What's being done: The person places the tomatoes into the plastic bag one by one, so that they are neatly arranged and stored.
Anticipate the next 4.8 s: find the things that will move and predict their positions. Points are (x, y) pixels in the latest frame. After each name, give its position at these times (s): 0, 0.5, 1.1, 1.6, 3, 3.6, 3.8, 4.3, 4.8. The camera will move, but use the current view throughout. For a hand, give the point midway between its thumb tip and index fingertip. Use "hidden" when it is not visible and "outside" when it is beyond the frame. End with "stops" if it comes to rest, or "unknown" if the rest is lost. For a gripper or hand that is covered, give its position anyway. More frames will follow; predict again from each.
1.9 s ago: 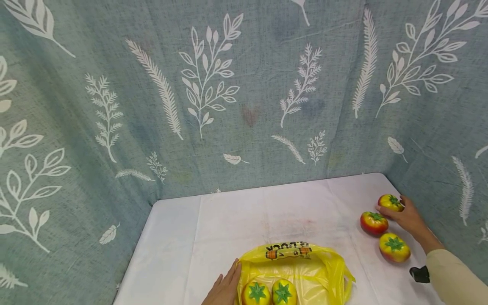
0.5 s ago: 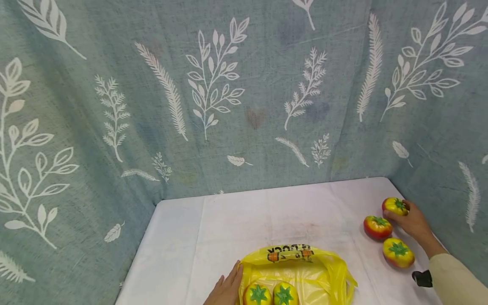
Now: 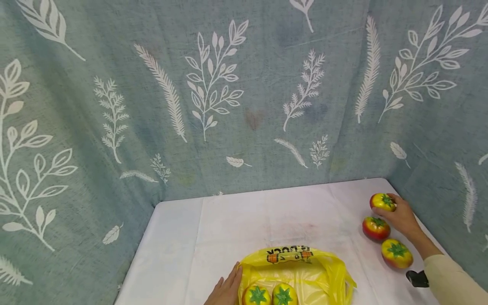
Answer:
yellow-red tomato: (383, 203) (366, 204) (339, 213) (327, 225) (277, 254) (265, 264) (262, 265) (259, 270) (257, 270)
right hand: (371, 200) (353, 201) (327, 212) (312, 222) (263, 252) (251, 262) (249, 263) (246, 268) (244, 269)

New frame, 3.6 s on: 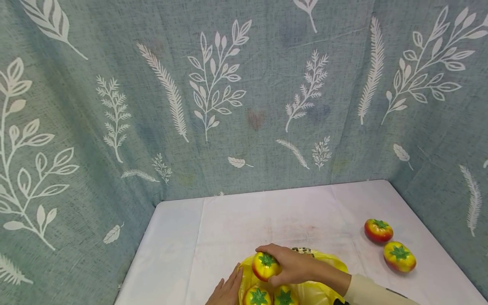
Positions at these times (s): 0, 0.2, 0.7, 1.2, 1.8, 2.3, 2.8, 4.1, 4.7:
yellow-red tomato: (266, 266) (264, 267) (260, 271) (258, 272) (255, 271) (256, 272) (257, 272) (261, 272) (261, 272)
right hand: (252, 264) (250, 265) (247, 269) (245, 270) (243, 270) (244, 271) (245, 272) (255, 270) (282, 252)

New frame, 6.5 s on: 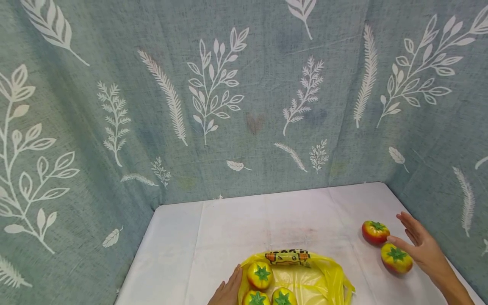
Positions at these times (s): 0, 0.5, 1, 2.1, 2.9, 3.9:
mostly yellow tomato: (396, 258) (396, 258) (394, 256) (383, 256) (383, 252) (380, 248)
right hand: (386, 221) (393, 230) (384, 239) (370, 248) (370, 243) (370, 240)

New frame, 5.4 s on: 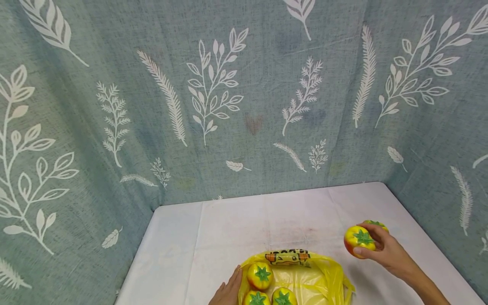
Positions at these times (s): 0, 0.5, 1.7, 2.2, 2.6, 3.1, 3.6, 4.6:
mostly yellow tomato: (360, 241) (345, 242) (314, 251) (309, 249) (304, 250) (297, 251) (291, 255) (283, 263)
right hand: (346, 234) (332, 236) (299, 245) (293, 245) (287, 246) (282, 249) (276, 253) (268, 260)

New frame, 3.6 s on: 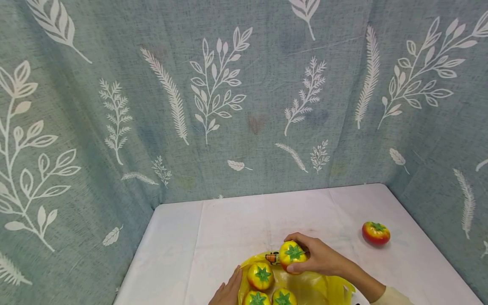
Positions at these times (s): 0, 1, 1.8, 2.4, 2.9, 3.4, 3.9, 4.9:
mostly yellow tomato: (292, 255) (284, 263) (282, 268) (281, 268) (282, 269) (282, 270) stops
right hand: (277, 253) (269, 260) (266, 265) (264, 265) (265, 266) (266, 266) (269, 265) (321, 232)

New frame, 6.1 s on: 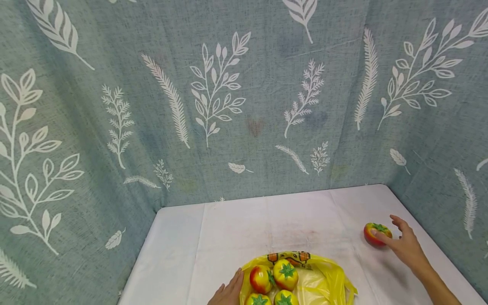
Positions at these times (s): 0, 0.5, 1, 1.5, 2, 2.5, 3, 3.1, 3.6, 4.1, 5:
red-yellow tomato: (377, 235) (377, 235) (377, 235) (377, 235) (376, 232) (373, 232) (368, 228) (365, 228) (355, 225) (347, 229) (329, 245)
right hand: (373, 222) (377, 225) (371, 227) (365, 226) (363, 227) (360, 229) (354, 226) (351, 224) (340, 222) (330, 225) (312, 245)

